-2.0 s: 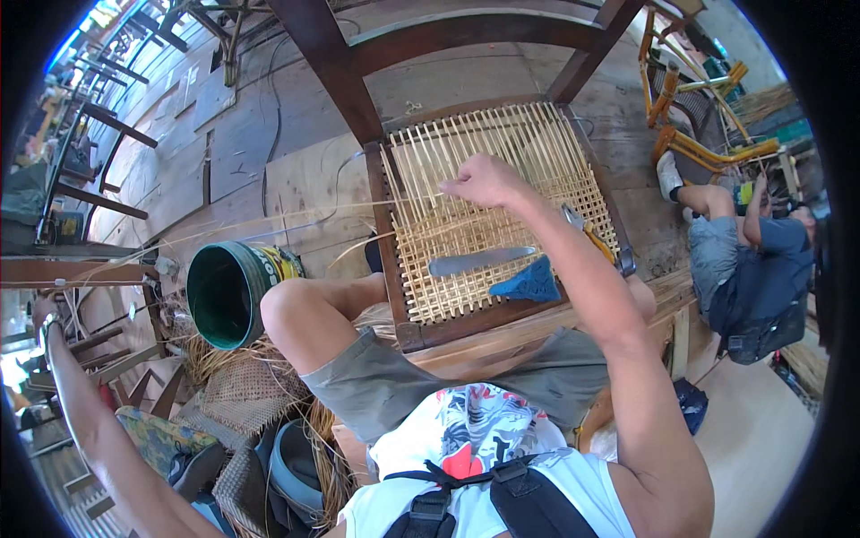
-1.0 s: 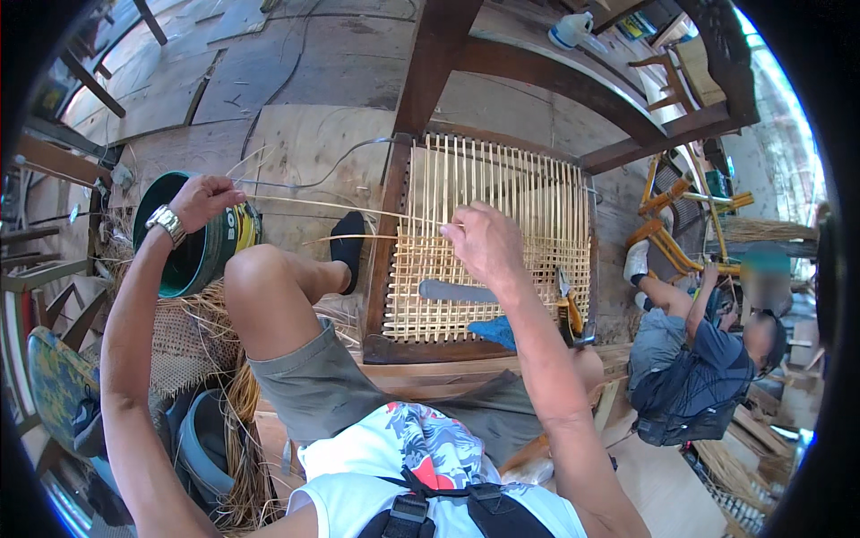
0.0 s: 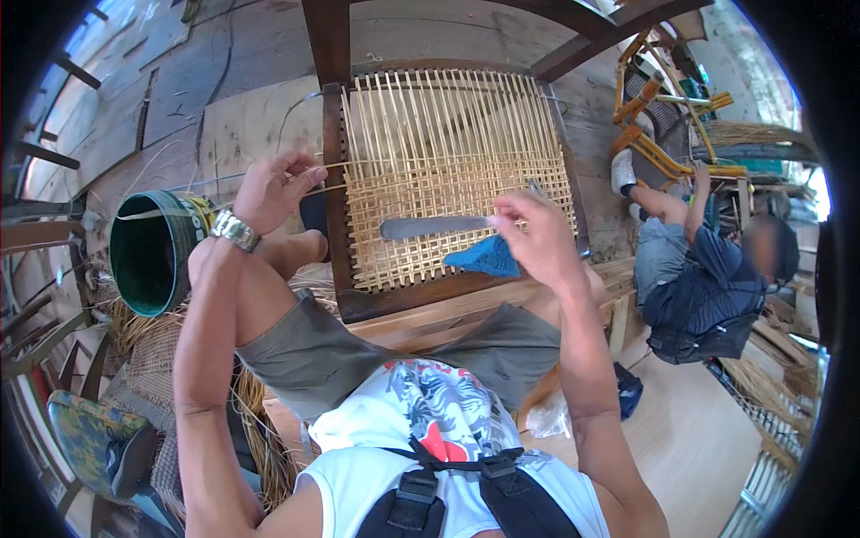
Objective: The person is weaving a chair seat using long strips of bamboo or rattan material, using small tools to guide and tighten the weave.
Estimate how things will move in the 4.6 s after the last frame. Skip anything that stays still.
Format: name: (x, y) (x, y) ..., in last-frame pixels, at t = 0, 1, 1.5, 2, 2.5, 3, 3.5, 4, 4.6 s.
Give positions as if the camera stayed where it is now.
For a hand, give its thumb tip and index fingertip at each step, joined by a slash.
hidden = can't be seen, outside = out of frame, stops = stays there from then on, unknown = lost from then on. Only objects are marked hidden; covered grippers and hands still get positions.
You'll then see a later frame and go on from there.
flat metal knife blade: (437, 226) (447, 145) (402, 141) (474, 135) (594, 118) (601, 184) (578, 151) (591, 141) (550, 147)
thin rattan weaving strip: (339, 164) (344, 179) stops
left hand: (321, 170)/(314, 156) (329, 182)/(327, 175) (330, 185)/(326, 174) (323, 183)/(320, 175) (319, 188)/(316, 182) (317, 188)/(317, 180) (323, 185)/(319, 169) stops
right hand: (497, 220)/(500, 203) (457, 150)/(462, 153) (425, 134)/(421, 135) (503, 137)/(499, 138) (594, 127)/(588, 122) (615, 175)/(615, 172) (596, 135)/(592, 135) (603, 132)/(600, 132) (571, 129)/(567, 129)

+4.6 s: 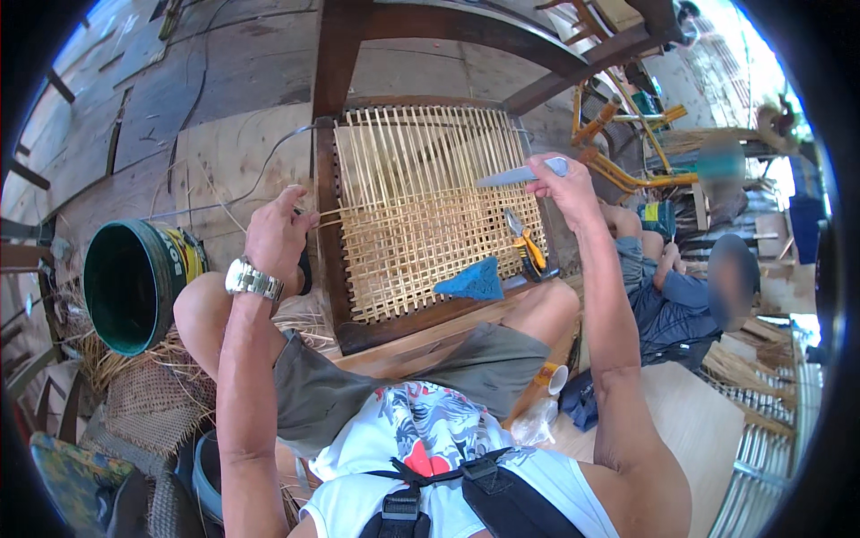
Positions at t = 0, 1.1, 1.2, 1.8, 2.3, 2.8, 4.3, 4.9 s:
flat metal knife blade: (520, 174) (453, 212) (454, 241) (414, 256) (418, 266) stops
thin rattan weaving strip: (327, 213) (299, 222) (314, 220) (321, 213) (287, 234) (297, 214) (310, 216) (295, 225)
left hand: (310, 218)/(302, 196) (279, 209)/(266, 197) (293, 217)/(282, 210) (306, 220)/(290, 224) (137, 267)/(135, 229) (268, 223)/(272, 208) (333, 224)/(326, 222) (330, 221)/(347, 214)
right hand: (540, 156)/(536, 156) (485, 178)/(481, 174) (457, 208)/(459, 200) (440, 217)/(440, 203) (316, 177)/(310, 161) (385, 181)/(379, 176) (366, 207)/(373, 204) (355, 215)/(357, 209)

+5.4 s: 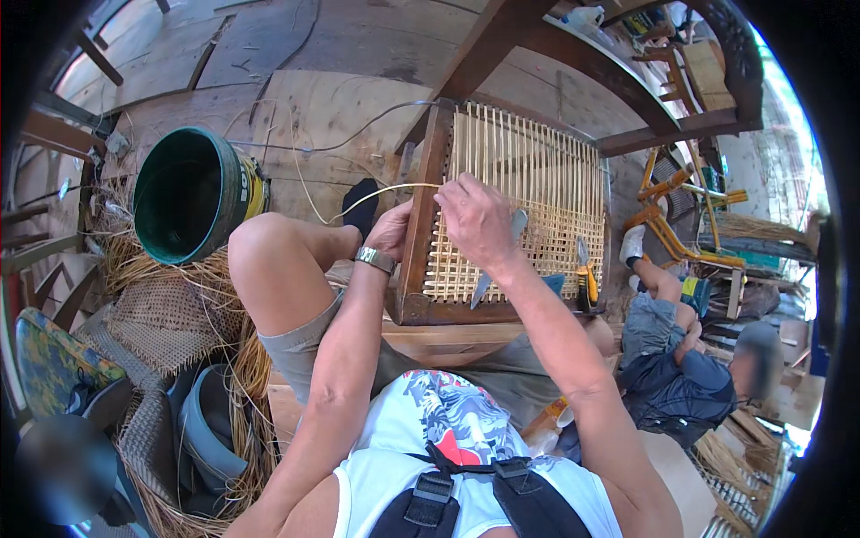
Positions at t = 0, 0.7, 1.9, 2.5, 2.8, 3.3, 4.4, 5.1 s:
thin rattan weaving strip: (392, 187) (401, 186) (410, 186) (398, 187) (377, 192) (380, 189) (361, 173) (371, 175)
left hand: (417, 196)/(434, 201) (410, 205)/(429, 207) (405, 204)/(421, 200) (409, 201)/(426, 202) (340, 192)/(346, 190) (405, 202)/(412, 197) (371, 194)/(367, 192) (356, 169)/(349, 170)
right hand: (441, 197)/(444, 192) (442, 205)/(449, 197) (442, 202)/(448, 200) (445, 203)/(446, 195) (495, 219)/(493, 208) (509, 260)/(511, 255) (548, 434)/(519, 413) (600, 337)/(584, 321)

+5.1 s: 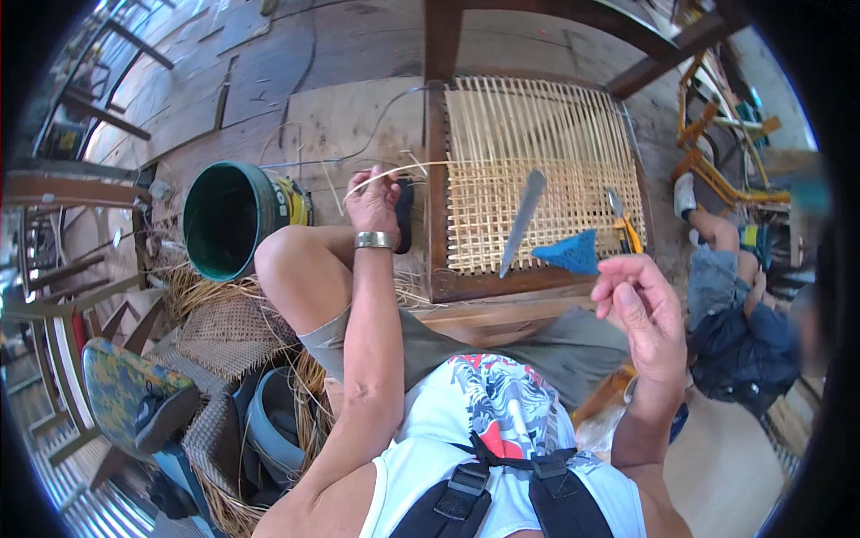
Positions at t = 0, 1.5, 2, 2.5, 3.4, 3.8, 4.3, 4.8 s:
thin rattan weaving strip: (386, 172) (376, 192) stops
tied bundle of rattan strips: (215, 291) (272, 295) (254, 328) (274, 313) (267, 319) (264, 319) (260, 320) (257, 324)
left hand: (370, 170)/(364, 173) (301, 315)/(297, 323) (266, 316)/(275, 321) (288, 298)/(293, 305) (278, 311)/(289, 311) unknown
right hand: (616, 285)/(600, 271) (474, 276)/(463, 265) (308, 384)/(308, 361) (326, 377)/(321, 348) (308, 363)/(300, 339) (307, 358)/(303, 343) (311, 362)/(313, 362) (313, 363)/(318, 362)

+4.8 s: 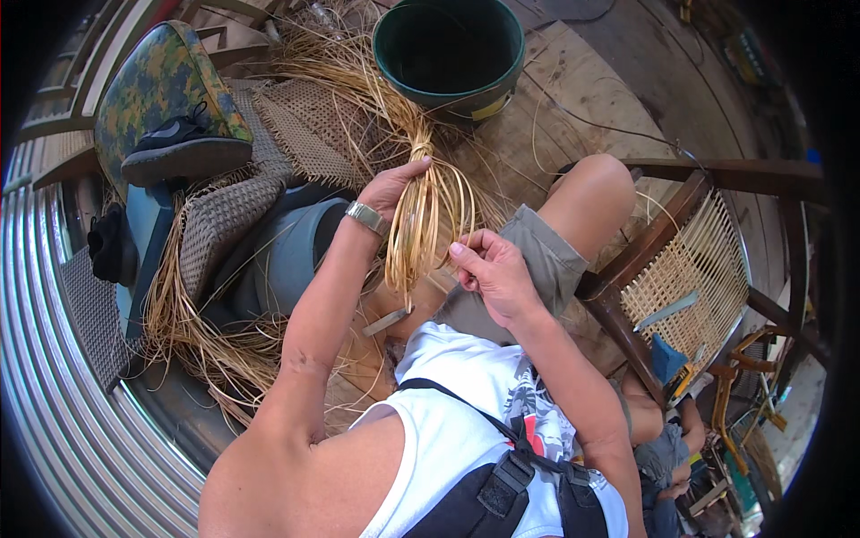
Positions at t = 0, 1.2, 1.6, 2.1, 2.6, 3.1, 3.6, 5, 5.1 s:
left hand: (427, 160)/(434, 171) (434, 158)/(443, 164) (437, 158)/(445, 166) (437, 156)/(442, 167) (445, 150)/(453, 168) (450, 151)/(463, 169) (446, 149)/(457, 166) (429, 155)/(451, 174) (428, 155)/(448, 175)
right hand: (457, 247)/(458, 249) (450, 242)/(456, 219) (454, 241)/(453, 224) (456, 267)/(491, 217) (482, 254)/(485, 259) (468, 266)/(509, 245) (469, 268)/(476, 246) (459, 266)/(462, 271) (460, 263)/(464, 268)

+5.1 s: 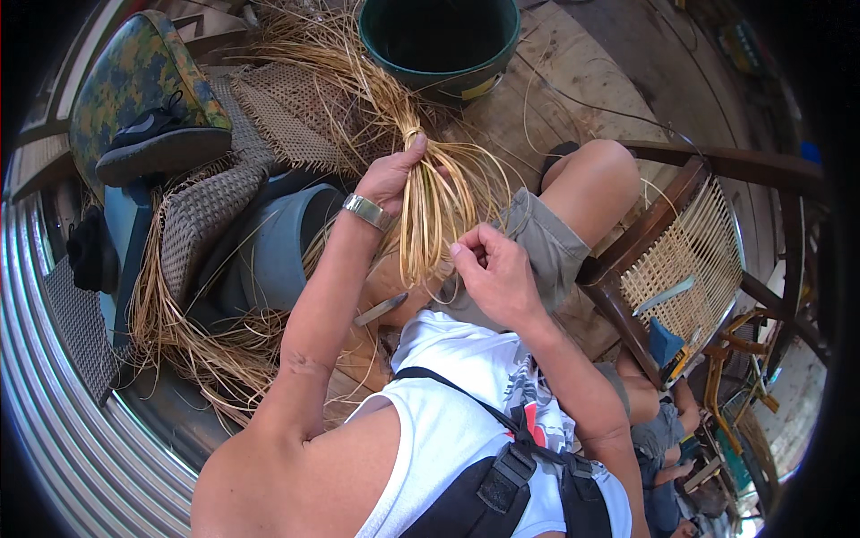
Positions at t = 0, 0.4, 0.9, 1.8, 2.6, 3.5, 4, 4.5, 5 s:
tied bundle of rattan strips: (413, 139) (410, 137) (409, 133) (409, 126) (402, 132) (324, 102) (361, 143) (497, 122) (497, 122)
long single rattan strip: hidden hidden hidden hidden (455, 229) (611, 343) (744, 359) (692, 357) (669, 289)
left hand: (419, 136)/(440, 156) (418, 133)/(439, 153) (417, 128)/(435, 147) (412, 129)/(433, 142) (412, 133)/(422, 144) (332, 78)/(346, 81) (366, 164)/(346, 151) (690, 350)/(702, 314) (566, 54)/(536, 33)
right hand: (458, 249)/(461, 255) (461, 243)/(466, 244) (462, 248)/(460, 245) (455, 243)/(457, 245) (460, 246)/(456, 250) (736, 465)/(737, 454) (727, 403)/(735, 390) (691, 376)/(695, 370) (676, 387)/(673, 392)

